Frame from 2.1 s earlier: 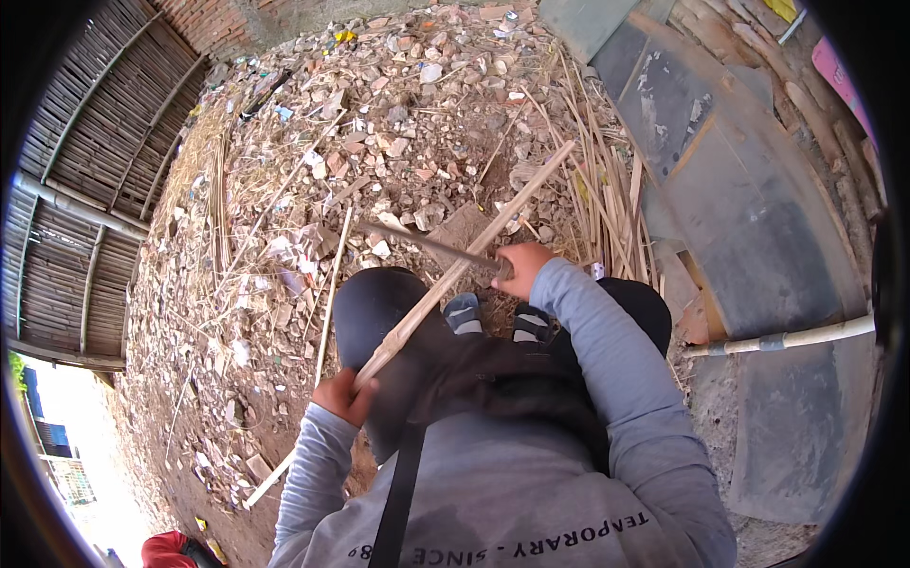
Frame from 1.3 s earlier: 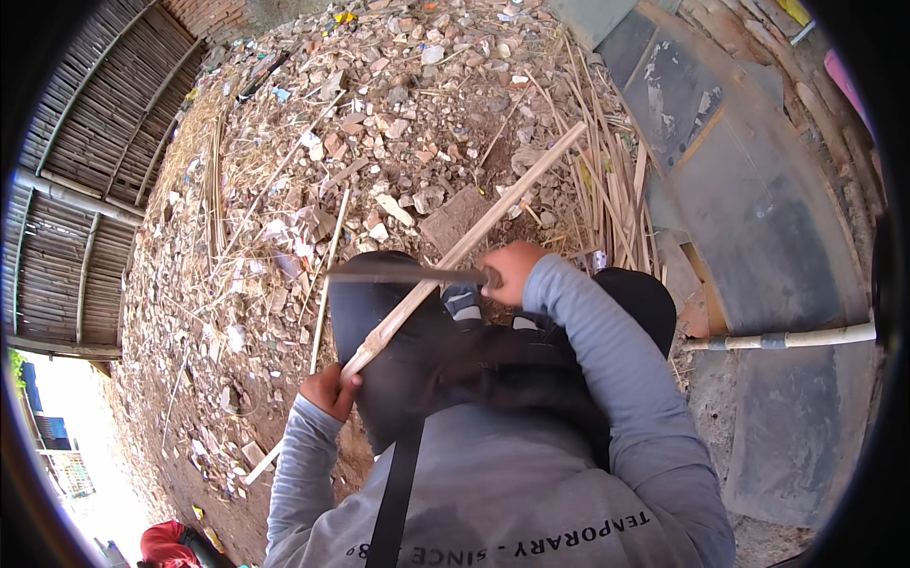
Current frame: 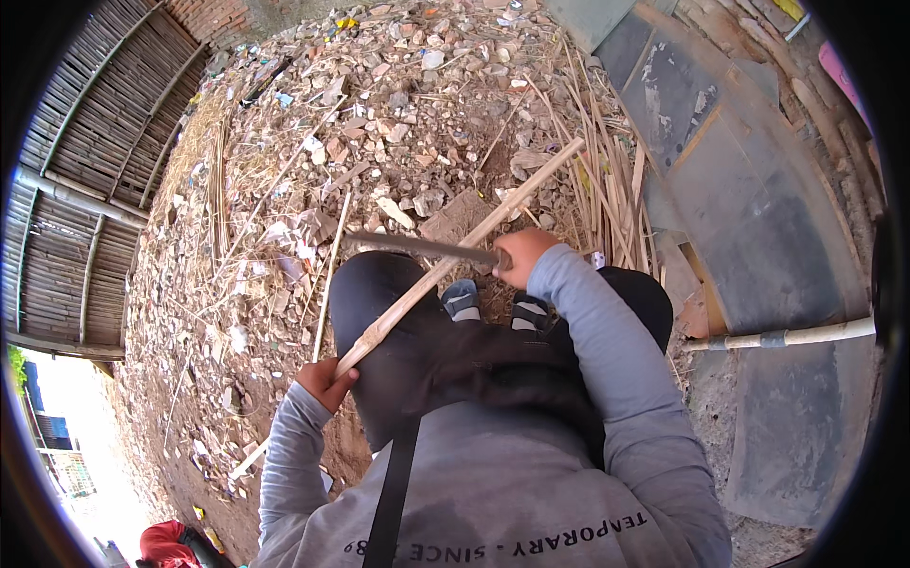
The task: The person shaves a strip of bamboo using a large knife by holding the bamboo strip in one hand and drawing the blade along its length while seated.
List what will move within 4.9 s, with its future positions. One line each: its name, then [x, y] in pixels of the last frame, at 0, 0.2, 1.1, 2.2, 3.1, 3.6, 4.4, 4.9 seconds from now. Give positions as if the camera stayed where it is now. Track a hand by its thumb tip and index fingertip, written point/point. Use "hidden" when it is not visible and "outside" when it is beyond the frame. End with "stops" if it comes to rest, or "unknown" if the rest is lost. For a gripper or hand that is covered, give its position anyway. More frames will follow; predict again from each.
large knife: [434, 248] [480, 180] [514, 155] [509, 158] [451, 211] [490, 193] [432, 233] [429, 226]
left hand: [356, 376]/[341, 383] [358, 368]/[344, 377] [361, 369]/[353, 377] [356, 367]/[342, 371] [354, 361]/[343, 375] [351, 354]/[348, 376] [357, 361]/[342, 373] [360, 363]/[346, 373]
right hand: [498, 276]/[506, 257] [518, 233]/[529, 221] [530, 215]/[541, 209] [526, 219]/[540, 203] [496, 257]/[508, 241] [507, 250]/[519, 240] [491, 272]/[500, 260] [486, 268]/[496, 257]

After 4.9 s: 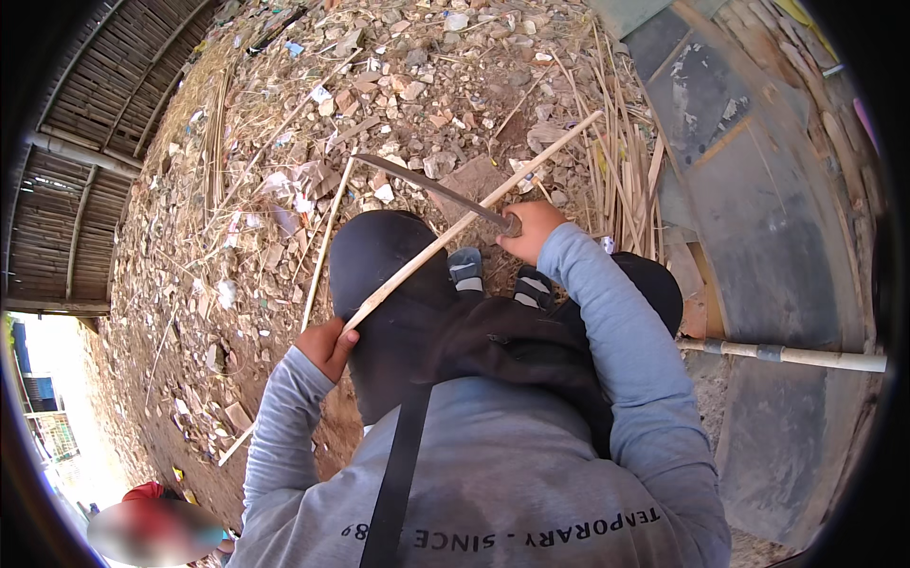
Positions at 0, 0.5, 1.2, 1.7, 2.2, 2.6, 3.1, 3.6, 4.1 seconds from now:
large knife: [442, 190] [431, 208] [482, 162] [461, 192] [435, 215] [444, 201] [439, 214] [458, 199] [484, 165]
right hand: [499, 241]/[510, 230] [502, 242]/[510, 228] [515, 219]/[528, 204] [509, 236]/[519, 220] [503, 250]/[513, 234] [504, 245]/[514, 227] [503, 250]/[509, 233] [508, 242]/[517, 227] [521, 223]/[531, 213]

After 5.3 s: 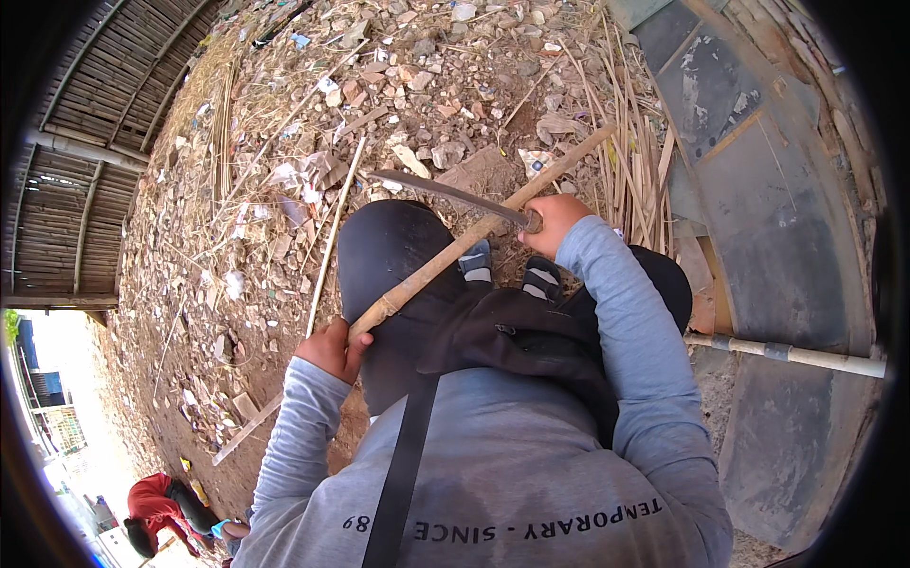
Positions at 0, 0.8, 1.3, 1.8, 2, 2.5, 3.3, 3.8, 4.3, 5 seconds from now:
long flat bamboo strip: [412, 284] [414, 265] [408, 272] [410, 272] [417, 258] [413, 259] [408, 265] [406, 266] [402, 275] [402, 273]
large knife: [461, 196] [482, 150] [465, 178] [449, 191] [454, 174] [483, 150] [499, 156] [512, 151] [482, 175] [446, 185]
left hand: [366, 336]/[341, 339] [358, 320]/[346, 337] [359, 322]/[342, 336] [361, 319]/[343, 332] [362, 318]/[346, 331] stops
right hand: [519, 236]/[528, 216] [525, 214]/[539, 201] [518, 229]/[533, 215] [512, 235]/[525, 215] [517, 232]/[530, 208] [537, 204]/[546, 192] [525, 213]/[533, 199] [535, 202]/[543, 191] [523, 220]/[531, 207] [512, 230]/[518, 210]

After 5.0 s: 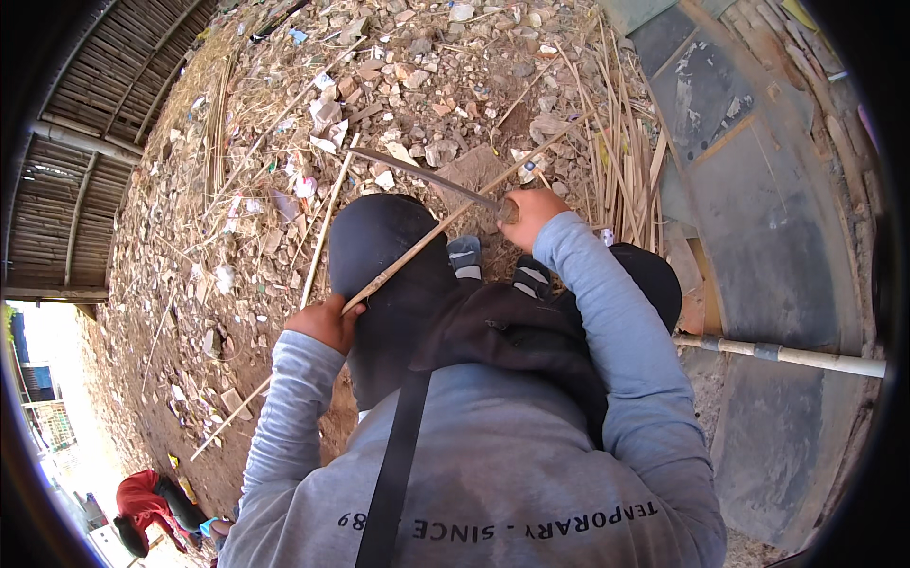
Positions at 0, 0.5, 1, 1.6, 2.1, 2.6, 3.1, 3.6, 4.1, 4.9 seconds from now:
long flat bamboo strip: [394, 267] [397, 271] [397, 266] [399, 266] [400, 263] [407, 265] [404, 258] [409, 255] [404, 256] [400, 256]
large knife: [439, 180] [442, 189] [447, 175] [471, 152] [453, 167] [446, 191] [461, 160] [444, 181] [491, 138] [503, 129]
right hand: [504, 226]/[511, 207] [508, 227]/[514, 209] [511, 220]/[517, 207] [522, 210]/[532, 198] [513, 215]/[522, 201] [520, 220]/[528, 206] [521, 209]/[528, 198] [522, 216]/[527, 204] [530, 201]/[538, 191] [535, 197]/[542, 189]

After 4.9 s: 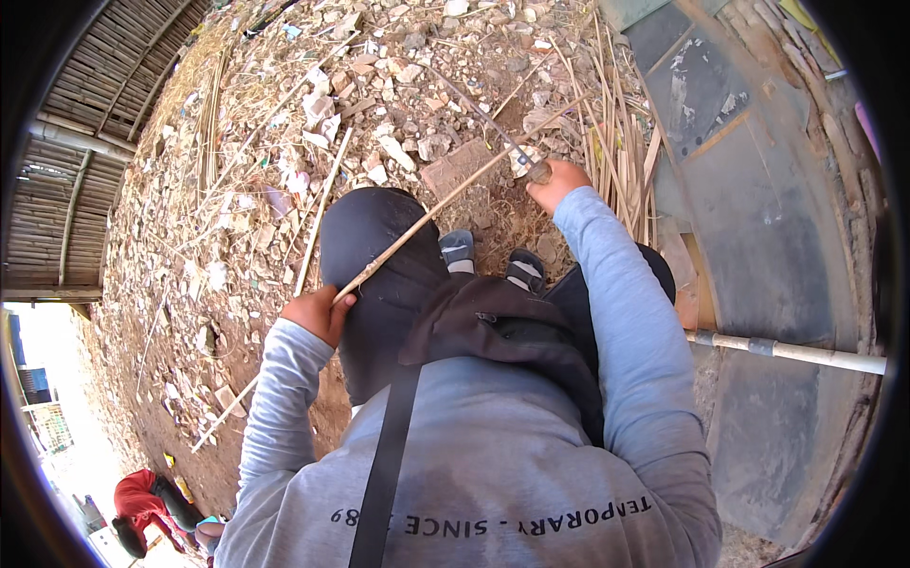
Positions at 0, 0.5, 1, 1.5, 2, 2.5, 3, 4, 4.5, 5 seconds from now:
large knife: [492, 124] [505, 124] [462, 142] [435, 174] [471, 136] [457, 141] [472, 140] [505, 132] [473, 155] [430, 182]
left hand: [349, 297]/[329, 309] [350, 298]/[330, 308] [349, 302]/[333, 309] [333, 305]/[314, 318] [345, 305]/[320, 316] [329, 314]/[329, 328] [327, 314]/[324, 335] [332, 297]/[317, 313] [331, 300]/[318, 317] [334, 297]/[323, 309]
right hand: [525, 190]/[531, 183] [526, 186]/[532, 176] [512, 198]/[521, 183] [503, 213]/[512, 192] [513, 193]/[523, 185] [503, 202]/[512, 185] [501, 199]/[515, 182] [521, 185]/[531, 177] [519, 201]/[528, 186] [501, 220]/[512, 207]

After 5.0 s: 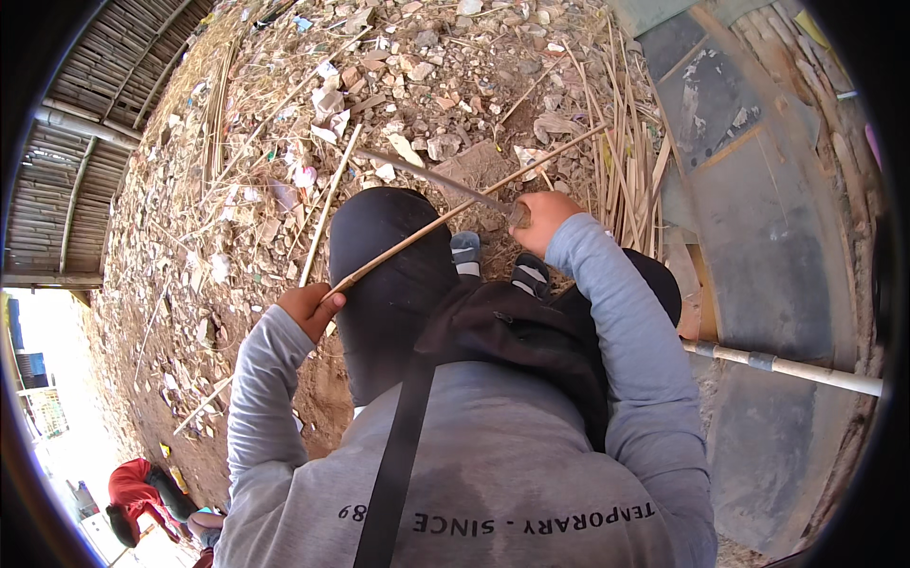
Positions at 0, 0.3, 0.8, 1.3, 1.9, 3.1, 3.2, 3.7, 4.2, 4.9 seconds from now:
long flat bamboo strip: [391, 253] [388, 251] [391, 239] [391, 254] [395, 250] [387, 270] [385, 272] [385, 269] stops
large knife: [446, 183] [516, 132] [478, 157] [457, 170] [462, 159] [472, 162] [454, 179] [514, 148] [509, 149] [495, 160]
left hand: [343, 296]/[331, 306] [341, 291]/[329, 307] [342, 292]/[331, 311] [348, 298]/[327, 312] [351, 296]/[332, 307] [340, 321]/[325, 331] [338, 322]/[325, 333] [343, 315]/[332, 331] [340, 315]/[335, 330] [340, 308]/[337, 331]
right hand: [516, 226]/[528, 214] [548, 190]/[556, 179] [513, 208]/[525, 190] [529, 206]/[537, 197] [518, 210]/[527, 193] [526, 219]/[534, 202] [519, 223]/[525, 203] [539, 204]/[548, 192] [538, 206]/[550, 188] [525, 210]/[535, 198]

